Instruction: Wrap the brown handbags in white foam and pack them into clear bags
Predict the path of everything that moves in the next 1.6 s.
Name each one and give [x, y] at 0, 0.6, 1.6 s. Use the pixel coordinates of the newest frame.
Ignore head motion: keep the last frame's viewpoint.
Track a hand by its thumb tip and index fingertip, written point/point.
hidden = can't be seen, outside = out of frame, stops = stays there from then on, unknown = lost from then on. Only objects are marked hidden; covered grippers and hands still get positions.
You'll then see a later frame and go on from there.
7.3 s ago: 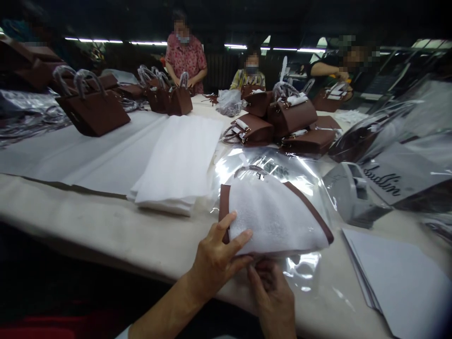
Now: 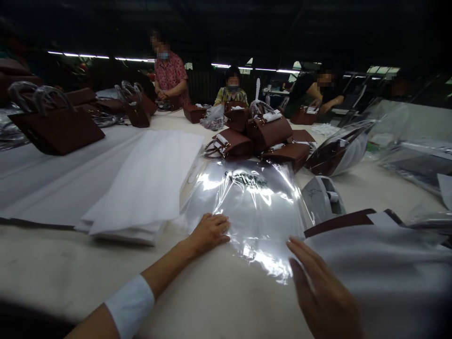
left hand: [229, 238]/[231, 225] [191, 207]/[196, 210] [217, 253]/[211, 256]

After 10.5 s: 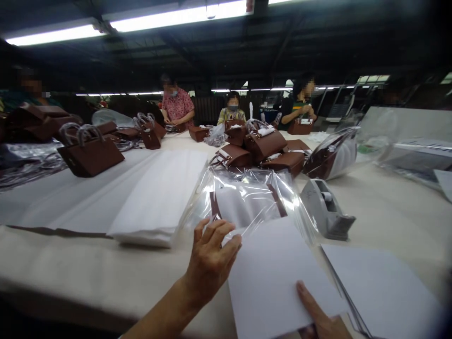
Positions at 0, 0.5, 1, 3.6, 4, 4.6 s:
clear plastic bag: [247, 202] [250, 204] [251, 208] [255, 213] stops
brown cardboard sheet: hidden hidden hidden outside [384, 310] [398, 332]
left hand: [235, 242]/[243, 239] [238, 217]/[241, 216] [246, 229]/[250, 227] [376, 266]/[375, 279] [341, 269]/[345, 287] [374, 292]/[384, 326]

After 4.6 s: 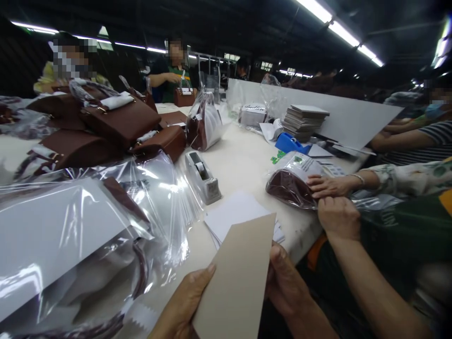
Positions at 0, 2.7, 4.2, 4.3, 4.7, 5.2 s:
foam-wrapped brown handbag: [74, 250] [60, 263] [33, 246] [22, 247] outside outside
clear plastic bag: [92, 245] [75, 265] [67, 245] [62, 248] outside outside
white card sheet: [53, 235] [2, 240] outside outside outside outside
brown cardboard sheet: [237, 281] outside hidden [11, 322] outside hidden
left hand: [220, 261]/[233, 278] outside outside outside unknown

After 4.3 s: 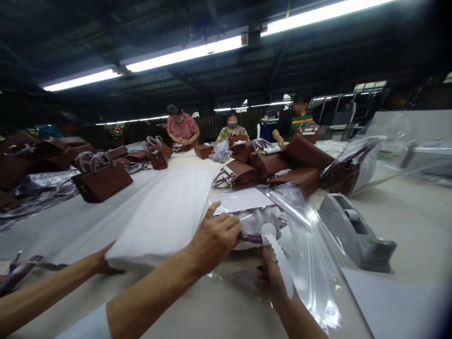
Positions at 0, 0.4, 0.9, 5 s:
foam-wrapped brown handbag: [249, 218] [251, 210] [286, 315] [370, 186]
clear plastic bag: [272, 231] [268, 226] [290, 290] [371, 176]
white card sheet: [244, 201] [258, 249] outside hidden
brown cardboard sheet: [244, 256] [244, 267] [246, 300] hidden
left hand: [240, 230]/[242, 226] [239, 174]/[229, 170] [262, 223]/[253, 228] unknown
right hand: [259, 247]/[262, 258] [287, 199]/[306, 215] [375, 258]/[377, 279] [271, 180]/[273, 178]

